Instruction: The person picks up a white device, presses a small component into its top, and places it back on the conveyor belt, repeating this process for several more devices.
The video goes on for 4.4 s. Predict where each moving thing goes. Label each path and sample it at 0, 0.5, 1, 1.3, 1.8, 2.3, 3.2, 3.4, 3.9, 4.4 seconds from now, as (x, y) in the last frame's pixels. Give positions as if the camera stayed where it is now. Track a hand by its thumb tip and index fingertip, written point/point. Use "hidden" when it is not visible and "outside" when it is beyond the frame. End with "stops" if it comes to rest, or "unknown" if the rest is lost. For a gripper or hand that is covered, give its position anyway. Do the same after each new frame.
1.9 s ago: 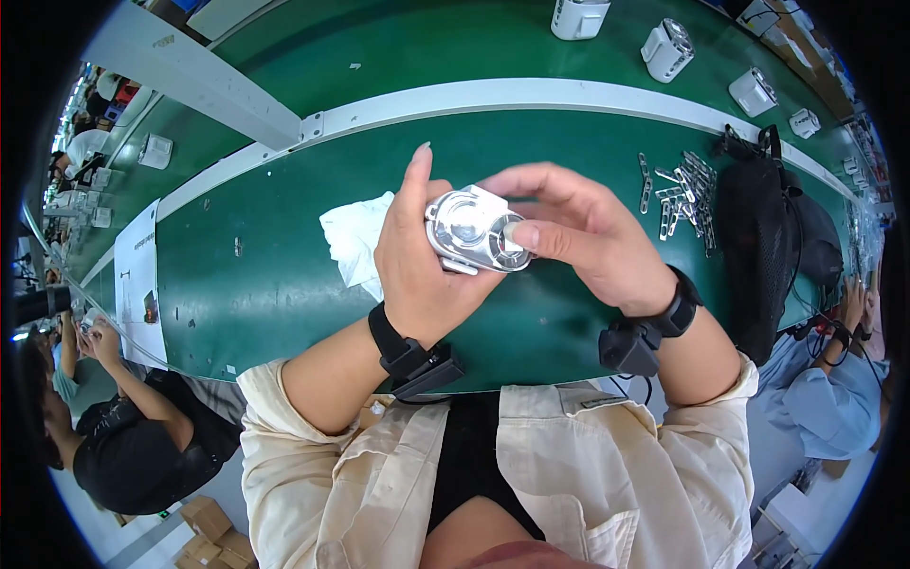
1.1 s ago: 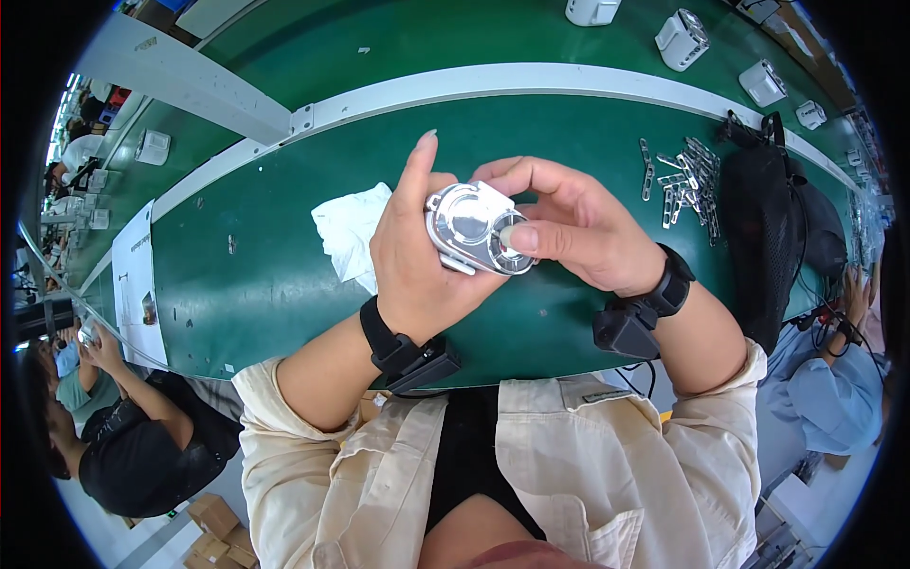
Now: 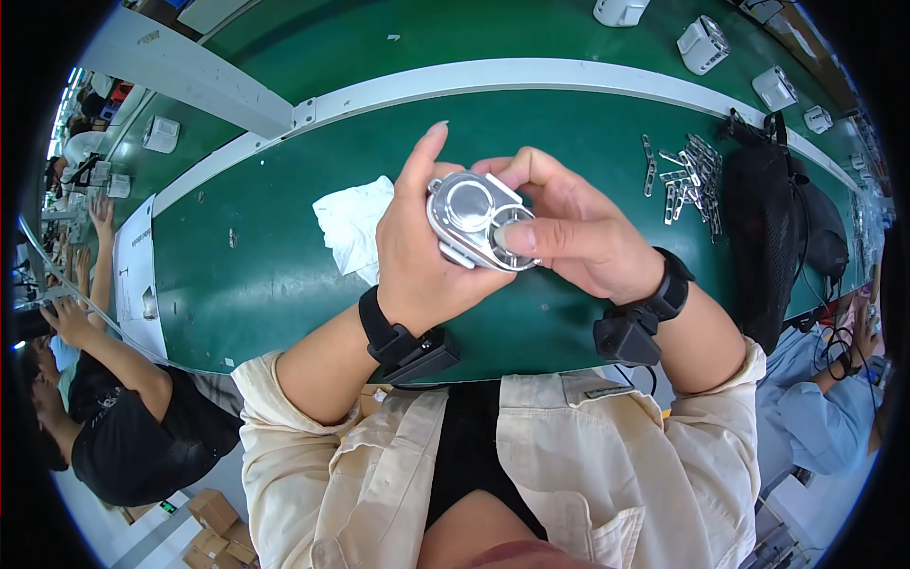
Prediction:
white device with chrome top: (481, 222) (475, 207) (477, 209) (442, 58) outside outside stops
left hand: (524, 252)/(435, 128) (525, 248)/(441, 121) (523, 240)/(431, 123) (473, 162)/(379, 106) (426, 113)/(435, 118) (420, 124)/(432, 130) (393, 128)/(424, 121) (387, 123)/(424, 119) (387, 123)/(424, 116) (322, 112)/(373, 85)
right hand: (513, 240)/(498, 192) (504, 204)/(499, 190) (501, 201)/(494, 183) (463, 28)/(469, 34) outside outside (515, 89)/(470, 118) (517, 87)/(471, 116) (513, 84)/(469, 114) (498, 97)/(456, 132)

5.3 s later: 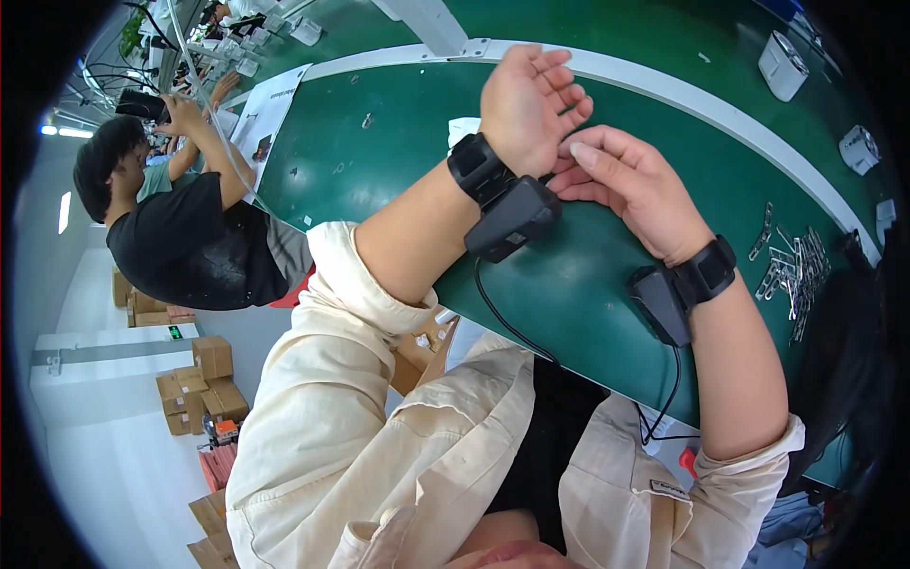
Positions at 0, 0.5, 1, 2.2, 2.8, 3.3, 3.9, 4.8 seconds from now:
white device with chrome top: (304, 30) (304, 30) (304, 30) (304, 30) (304, 30) outside (601, 86) (602, 158)
left hand: (531, 47)/(560, 58) (568, 72)/(587, 80) (576, 83)/(584, 78) (487, 29)/(485, 28) (550, 87)/(540, 68) (554, 84)/(522, 55) (593, 198)/(619, 84) (607, 247)/(622, 119)
right hand: (581, 146)/(556, 152) (600, 152)/(574, 154) (625, 143)/(606, 138) (613, 73)/(608, 73) (436, 9)/outside outside (625, 216)/(673, 44) (627, 204)/(626, 100)

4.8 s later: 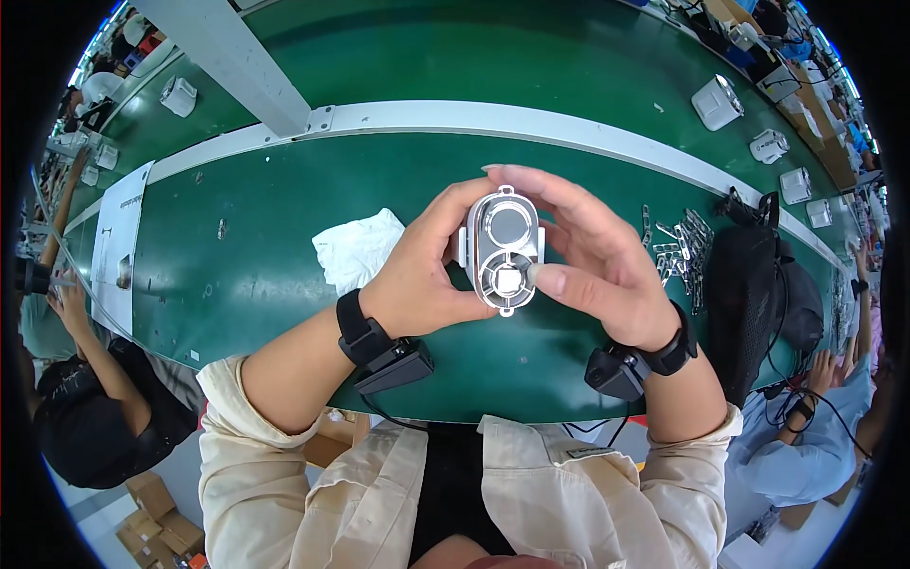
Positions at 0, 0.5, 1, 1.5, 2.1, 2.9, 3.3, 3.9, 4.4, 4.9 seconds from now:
white device with chrome top: (503, 250) (495, 252) (470, 199) (390, 321) (610, 69) (103, 450) stops
left hand: (509, 308)/(501, 179) (497, 265)/(531, 215) (410, 156)/(490, 156) (466, 187)/(495, 180) (500, 180)/(510, 169) (492, 167)/(489, 146) (505, 180)/(500, 148) (515, 185)/(516, 168) stops
right hand: (535, 287)/(513, 169) (538, 224)/(509, 174) (534, 251)/(554, 140) (528, 245)/(523, 157) (624, 73)/(654, 57) (496, 165)/(490, 116) (489, 182)/(475, 152) (502, 240)/(469, 198) (483, 232)/(451, 189) (486, 231)/(452, 189)

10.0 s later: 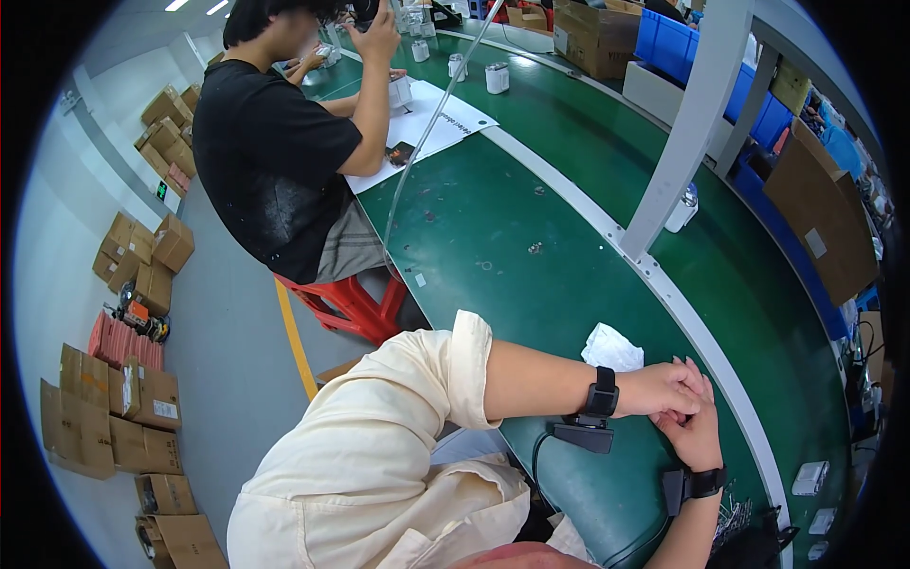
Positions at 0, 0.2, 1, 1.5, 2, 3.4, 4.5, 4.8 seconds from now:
left hand: (697, 407)/(702, 397) (697, 408)/(702, 397) (688, 400)/(695, 390) (683, 398)/(699, 372) (674, 412)/(688, 389) stops

